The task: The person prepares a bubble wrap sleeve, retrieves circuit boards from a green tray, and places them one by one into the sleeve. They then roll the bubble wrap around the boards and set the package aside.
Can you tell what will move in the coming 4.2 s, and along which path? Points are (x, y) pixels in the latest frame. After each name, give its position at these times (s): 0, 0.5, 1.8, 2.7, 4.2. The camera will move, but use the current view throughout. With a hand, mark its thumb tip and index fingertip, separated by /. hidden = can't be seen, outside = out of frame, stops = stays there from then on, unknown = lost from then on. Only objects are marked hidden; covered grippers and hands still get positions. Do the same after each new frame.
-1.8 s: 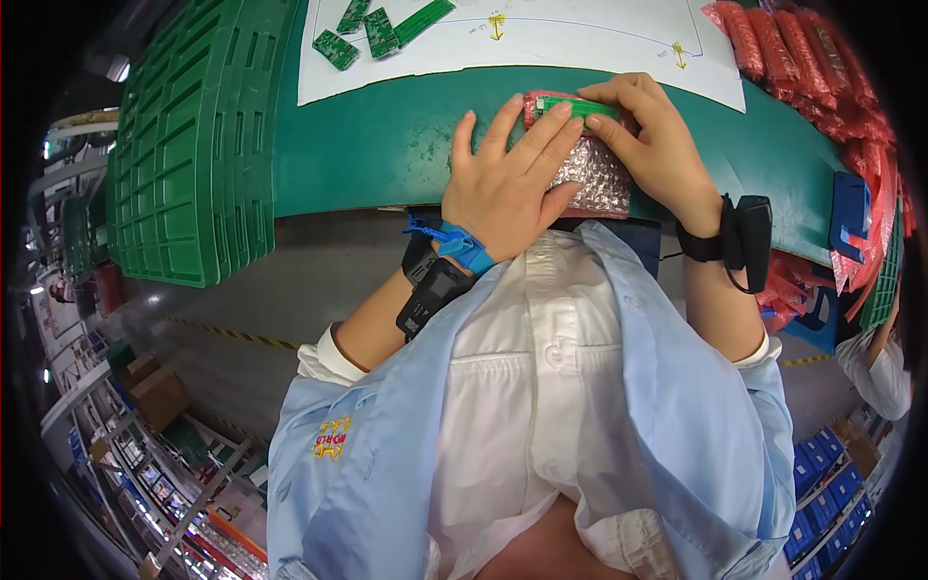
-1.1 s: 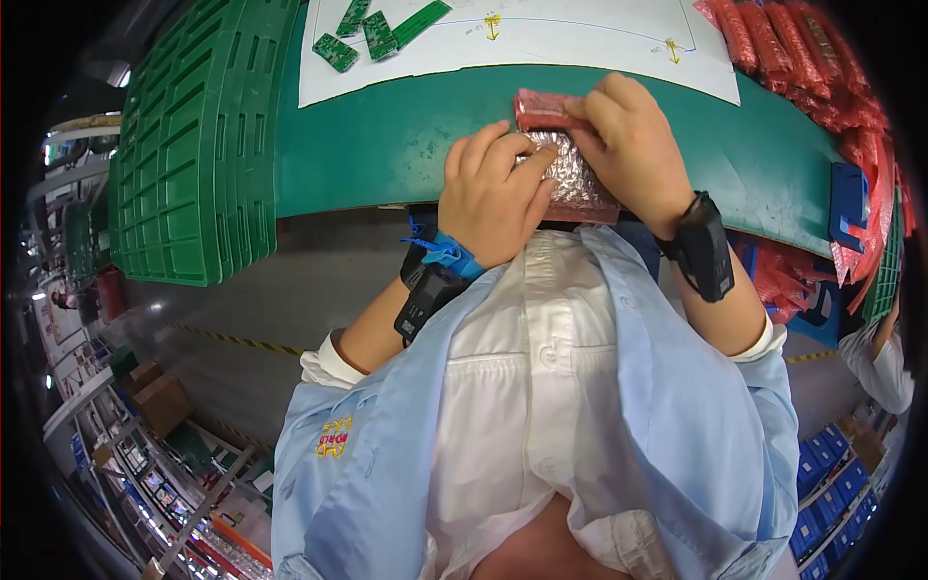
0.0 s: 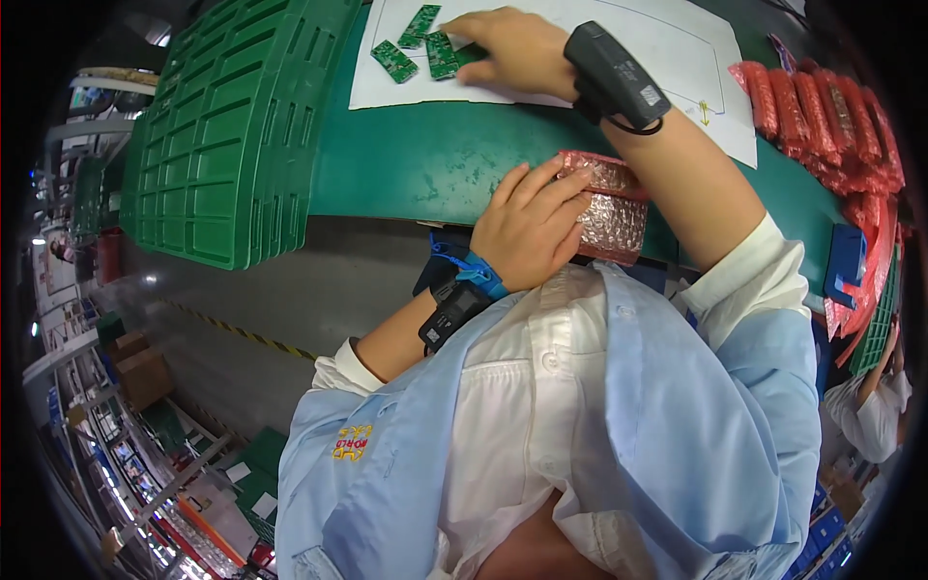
pink bubble wrap sleeve: (609, 203) (615, 203) (603, 211) (586, 197) (606, 200)
green circuit board: (442, 55) (565, 73) (599, 180) hidden hidden
green circuit board: (471, 54) (471, 54) (471, 54) (471, 54) (624, 121)
right hand: (469, 53)/(464, 35) (611, 67)/(607, 45) (628, 180)/(626, 148) (608, 195)/(606, 179) (620, 131)/(609, 103)

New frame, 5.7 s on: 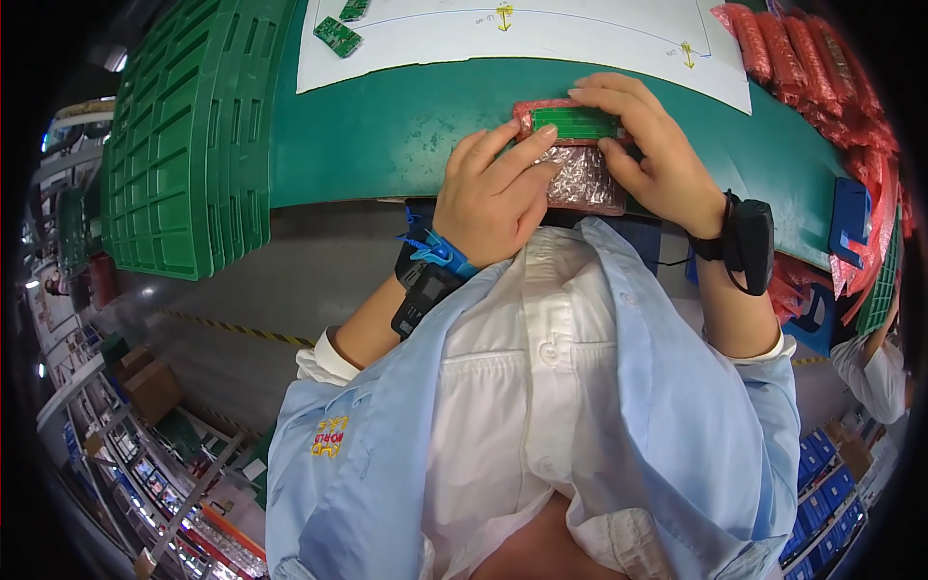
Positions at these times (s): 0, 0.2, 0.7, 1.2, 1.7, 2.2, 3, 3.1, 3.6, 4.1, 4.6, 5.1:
green circuit board: (338, 36) (338, 36) (338, 36) (338, 36) (338, 36) (340, 35) (564, 116) (567, 115) (563, 116) (568, 141) hidden hidden
left hand: (538, 187)/(549, 171) (537, 187)/(549, 171) (536, 186)/(554, 165) (539, 185)/(551, 165) (539, 187)/(549, 169) (352, 35)/(323, 26) (544, 107)/(545, 92) (548, 110)/(548, 92) (558, 131)/(555, 102) (564, 154)/(563, 109) (549, 147)/(552, 107) (548, 156)/(545, 136)
right hand: (606, 147)/(574, 102) (596, 144)/(567, 87) (585, 111)/(572, 81) (601, 149)/(580, 120) (603, 136)/(596, 110) (601, 132)/(598, 110) (595, 137)/(611, 73) (596, 135)/(610, 77) (598, 136)/(607, 105) (594, 140)/(592, 108) (596, 137)/(592, 108) (601, 156)/(601, 116)

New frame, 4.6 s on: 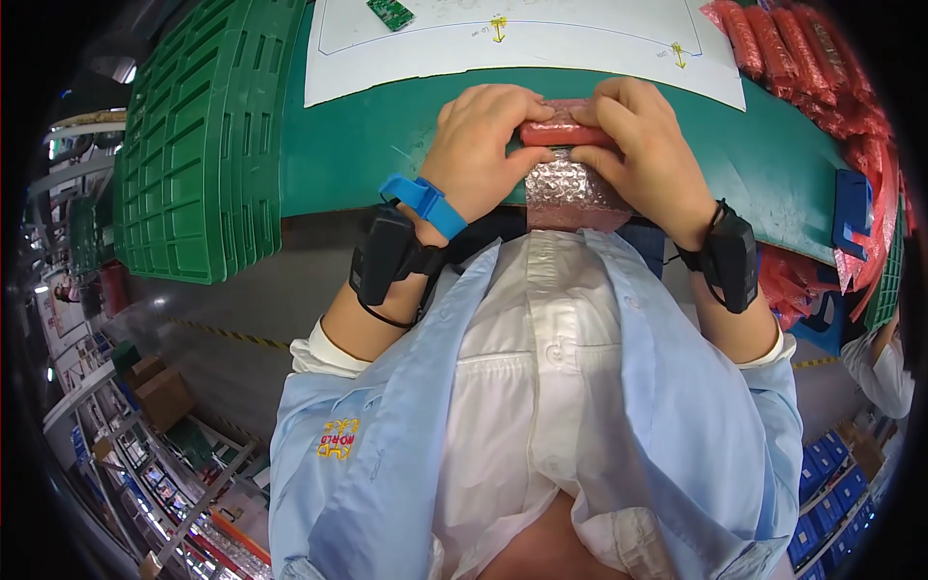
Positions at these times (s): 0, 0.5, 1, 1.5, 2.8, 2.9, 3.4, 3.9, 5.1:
green circuit board: (390, 12) (390, 12) (390, 12) (390, 12) (559, 126) (573, 131) (580, 142) (577, 138) hidden
left hand: (546, 153)/(548, 115) (545, 162)/(541, 142) (551, 164)/(546, 131) (553, 159)/(543, 113) (536, 101)/(526, 110) (540, 100)/(536, 116) (547, 136)/(521, 148) (548, 125)/(526, 116) (538, 160)/(520, 69)
right hand: (592, 142)/(586, 113) (596, 160)/(593, 120) (637, 138)/(634, 100) (595, 162)/(590, 126) (580, 168)/(601, 86) (580, 169)/(603, 86) (582, 168)/(596, 106) (582, 168)/(594, 123) (582, 159)/(571, 132)

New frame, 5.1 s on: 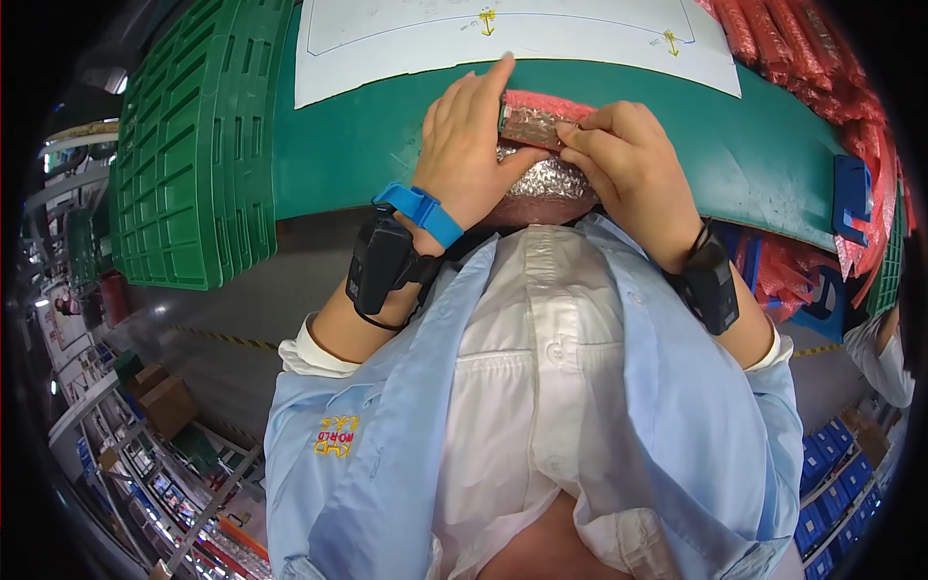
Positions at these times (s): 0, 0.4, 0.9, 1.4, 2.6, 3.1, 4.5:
pink bubble wrap sleeve: (545, 157) (547, 157) (549, 127) (542, 112) (598, 122) (575, 89) (562, 119)
left hand: (532, 154)/(510, 64) (528, 155)/(509, 75) (524, 144)/(513, 113) (559, 149)/(528, 111) (578, 180)/(563, 112) (575, 168)/(537, 100) (553, 170)/(576, 130)
right hand: (577, 152)/(565, 125) (566, 147)/(561, 102) (581, 109)/(586, 61) (581, 104)/(596, 67) (559, 159)/(613, 109) (559, 161)/(606, 115) (673, 134)/(677, 74)

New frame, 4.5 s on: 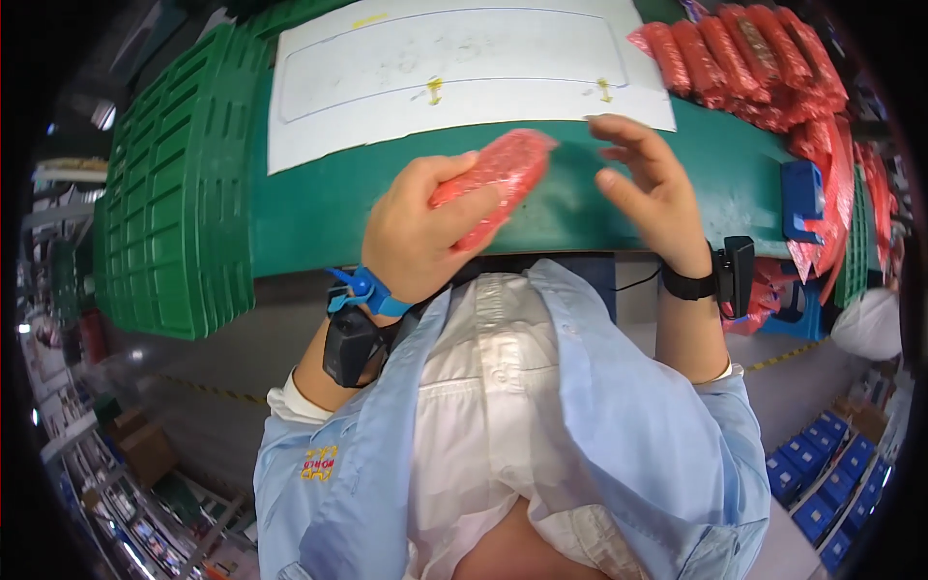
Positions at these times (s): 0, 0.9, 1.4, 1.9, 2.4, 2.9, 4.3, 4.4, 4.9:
pink bubble wrap sleeve: (493, 181) (463, 191) (462, 192) (465, 193) (479, 191) (524, 189) (490, 185) (490, 188) (492, 198)
left hand: (490, 227)/(502, 191) (461, 227)/(459, 199) (461, 229)/(459, 199) (461, 229)/(457, 196) (478, 223)/(473, 192) (513, 233)/(518, 206) (500, 232)/(504, 211) (497, 228)/(501, 209) (499, 227)/(460, 219)
right hand: (597, 178)/(599, 120) (808, 203)/(798, 209) (841, 240)/(832, 236) (784, 250)/(781, 246) (747, 234)/(778, 175) (597, 243)/(593, 89) (506, 197)/(512, 148) (506, 196)/(515, 148) (501, 215)/(516, 153)

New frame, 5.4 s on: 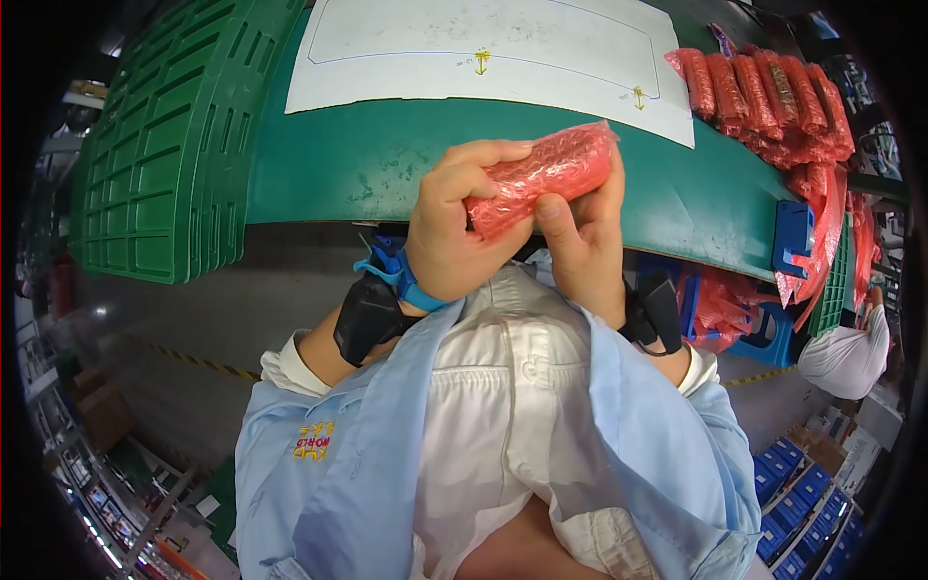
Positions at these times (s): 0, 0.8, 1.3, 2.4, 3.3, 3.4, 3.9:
pink bubble wrap sleeve: (544, 177) (565, 203) (574, 244) (556, 238) (564, 188) (563, 168) (574, 222)
left hand: (532, 212)/(497, 177) (549, 249)/(554, 186) (553, 272)/(577, 216) (538, 253)/(565, 200) (554, 234)/(526, 110) (561, 233)/(526, 100) (551, 236)/(575, 155)
right hand: (534, 190)/(611, 127) (534, 270)/(577, 138) (525, 305)/(549, 204) (533, 298)/(549, 158) (627, 162)/(595, 114) (622, 161)/(570, 129) (594, 173)/(541, 173)

